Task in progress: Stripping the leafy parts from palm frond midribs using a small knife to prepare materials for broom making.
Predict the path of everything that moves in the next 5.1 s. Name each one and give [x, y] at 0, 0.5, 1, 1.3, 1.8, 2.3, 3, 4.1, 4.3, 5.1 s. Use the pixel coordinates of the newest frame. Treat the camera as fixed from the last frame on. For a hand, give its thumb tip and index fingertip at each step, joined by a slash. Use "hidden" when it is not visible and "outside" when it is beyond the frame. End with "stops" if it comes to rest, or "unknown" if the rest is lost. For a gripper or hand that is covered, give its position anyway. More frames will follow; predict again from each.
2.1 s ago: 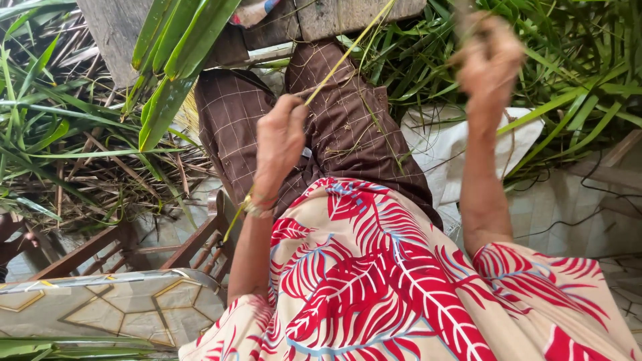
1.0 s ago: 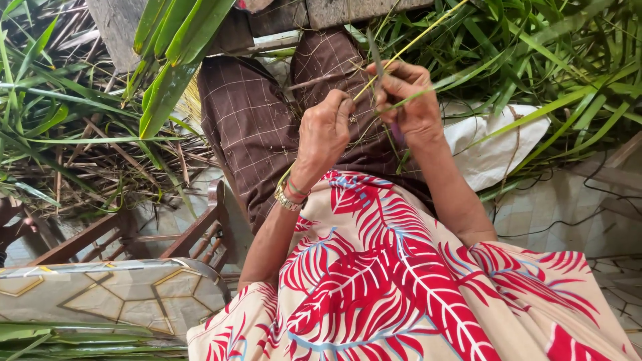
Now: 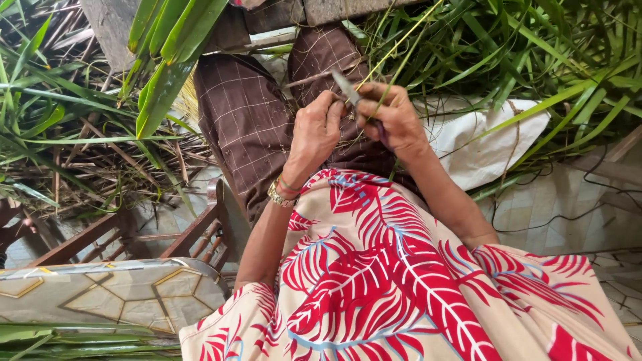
small knife with purple handle: [363, 109] [422, 61] [376, 104] [405, 71] [366, 106] [409, 70] [458, 51] [400, 81] [395, 87] [400, 77]
thin yellow-green palm midrib: [396, 48] [376, 67] [412, 56] [388, 68] [402, 56] [373, 72] [375, 71] [353, 55] [353, 67] [363, 90]
left hand: [340, 103]/[345, 111] [300, 135]/[305, 147] [333, 118]/[331, 124] [299, 137]/[297, 142] [324, 124]/[325, 125] [283, 150]/[284, 155] [228, 169]/[229, 176] [336, 91]/[339, 96] [335, 92]/[337, 100] [334, 118]/[334, 124]
right hand: [358, 104]/[360, 88] [425, 33]/[418, 24] [365, 91]/[358, 90] [397, 57]/[391, 60] [359, 96]/[356, 91] [405, 47]/[397, 42] [462, 19]/[458, 13] [398, 66]/[393, 47] [391, 79]/[386, 63] [394, 63]/[392, 53]

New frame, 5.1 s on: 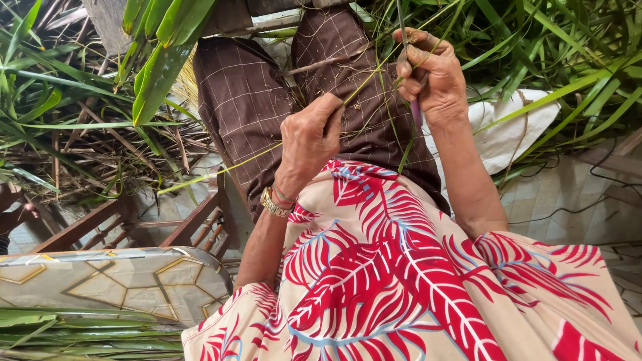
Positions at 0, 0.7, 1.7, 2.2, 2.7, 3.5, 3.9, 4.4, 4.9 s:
small knife with purple handle: [408, 65] [451, 40] [525, 36] [368, 116] [415, 80] [493, 54] [394, 102] [381, 103] [404, 89]
thin yellow-green palm midrib: [369, 78] [358, 93] [339, 95] [344, 110] [359, 99] [342, 102] [343, 105] [341, 108] [333, 116]
left hand: [338, 108]/[339, 115] [313, 137]/[312, 144] [315, 122]/[314, 131] [336, 119]/[341, 121] [327, 122]/[332, 127] [313, 127]/[313, 132] [337, 110]/[342, 116] [341, 106]/[346, 111] [327, 120]/[331, 129]
right hand: [403, 50]/[401, 39] [449, 10]/[444, 6] [530, 30]/[526, 14] [358, 113]/[356, 97] [409, 64]/[403, 52] [500, 15]/[501, 16] [384, 92]/[385, 82] [373, 98]/[365, 84] [397, 80]/[386, 54]

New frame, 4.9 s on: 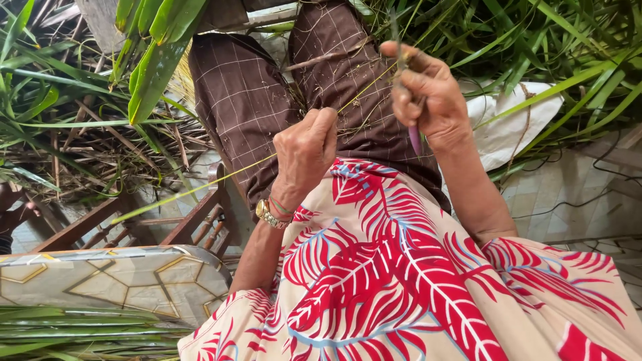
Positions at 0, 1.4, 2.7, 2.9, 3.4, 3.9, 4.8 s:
small knife with purple handle: [405, 84] [426, 79] [404, 80] [422, 70] [488, 47] [368, 111] [369, 101]
thin yellow-green palm midrib: [333, 113] [343, 110] [348, 105] [350, 103] [276, 53] [239, 91] [252, 131]
left hand: [327, 117]/[331, 126] [303, 143]/[304, 148] [315, 142]/[314, 149] [307, 146]/[305, 154] [236, 132]/[236, 137] outside/[23, 294] [291, 84]/[279, 87]
right hand: [399, 76]/[387, 49] [426, 54]/[413, 38] [399, 67]/[392, 51] [417, 51]/[406, 33] outside [358, 110]/[347, 94] [354, 92]/[351, 81]

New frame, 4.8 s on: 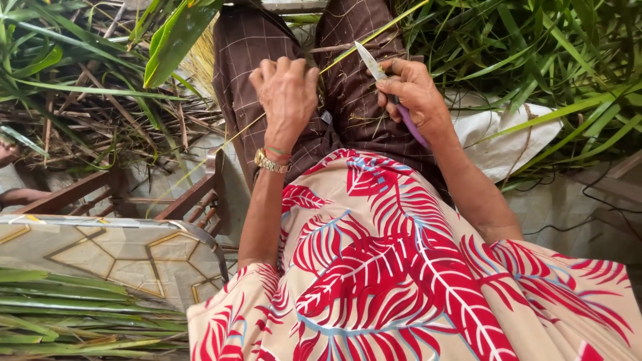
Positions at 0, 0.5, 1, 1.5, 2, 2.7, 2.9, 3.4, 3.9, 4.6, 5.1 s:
small knife with purple handle: [391, 94] [381, 103] [465, 69] [483, 52] [484, 48] [469, 59] [434, 78] [458, 71] [412, 93] [528, 55] [418, 85]
thin yellow-green palm midrib: [269, 110] [276, 120] [271, 136] [294, 136] [278, 127] [273, 123] [285, 121] [289, 131] [289, 123] [292, 126] [300, 114]
left hand: [316, 68]/[302, 70] [345, 80]/[341, 83] [358, 93]/[352, 102] [374, 99]/[368, 107] [355, 94]/[351, 102] [350, 91]/[343, 100] [345, 102]/[354, 104] [358, 77]/[357, 83] [384, 67]/[382, 72] [353, 85]/[350, 90] [389, 73]/[388, 75]
right hand: [378, 83]/[376, 72] [370, 96]/[367, 78] [462, 37]/[455, 21] [475, 30]/[484, 18] [475, 37]/[475, 24] [460, 41]/[465, 46] [423, 69]/[425, 74] [449, 52]/[446, 43] [405, 77]/[403, 61] [551, 17]/[548, 6] [409, 69]/[413, 56]

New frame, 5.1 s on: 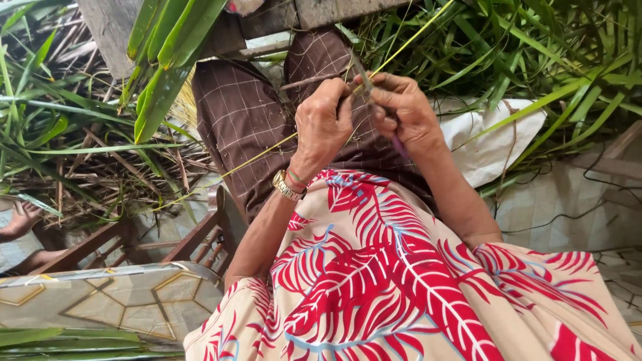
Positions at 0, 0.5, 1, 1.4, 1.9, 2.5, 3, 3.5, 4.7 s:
small knife with purple handle: [379, 103] [431, 75] [474, 66] [452, 93] [447, 97] [422, 91] [367, 113] [359, 102] [361, 109]
thin yellow-green palm midrib: [276, 145] [264, 157] [149, 176] [63, 234] hidden hidden hidden hidden hidden
left hand: [349, 97]/[349, 99] [326, 120]/[325, 129] [184, 135]/[189, 137] [69, 179]/[75, 174] [97, 156]/[97, 159] [122, 157]/[102, 148] [237, 36]/[230, 17] [377, 61]/[375, 15] [211, 27]/[203, 23]
right hand: [368, 90]/[369, 78] [427, 42]/[416, 37] [477, 34]/[471, 32] [448, 63]/[443, 62] [444, 70]/[441, 67] [418, 63]/[414, 58] [354, 96]/[357, 85] [346, 89]/[344, 79] [347, 90]/[347, 82]

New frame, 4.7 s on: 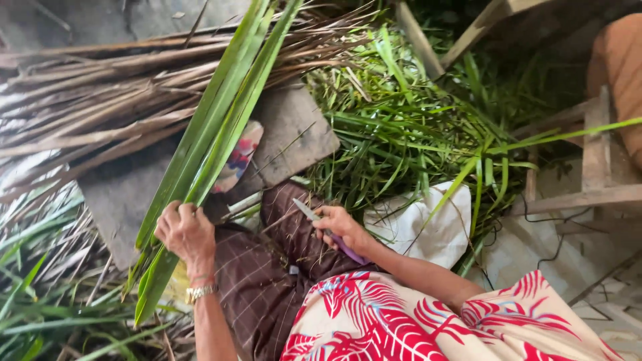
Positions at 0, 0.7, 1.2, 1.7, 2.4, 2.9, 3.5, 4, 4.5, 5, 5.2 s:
small knife with purple handle: [328, 232] [330, 232] [324, 223] [322, 207] [320, 210] [323, 209] [326, 180] [399, 117] [449, 133] [432, 179] [369, 185]
long green palm leaflet: [246, 100] [249, 98] [255, 77] [276, 87] [309, 101] [311, 108] [335, 94] [363, 125] [345, 147] [298, 70] [389, 73]
left hand: [198, 211]/[192, 211] [229, 203]/[202, 193] [231, 208]/[217, 198] [251, 195]/[255, 190] [274, 189]/[280, 188] [283, 188]/[282, 187] [290, 198]/[287, 207] [267, 245]/[265, 255] [206, 251]/[218, 262] [254, 223]/[258, 224] [324, 193]/[328, 192]
right hand: [312, 222]/[311, 216] [314, 223]/[311, 220] [310, 216]/[305, 210] [314, 206]/[305, 201] [312, 210]/[307, 209] [313, 208]/[308, 207] [309, 168]/[308, 167] [388, 103]/[391, 106] [444, 120]/[441, 120] [424, 161]/[422, 161] [364, 170]/[354, 171]

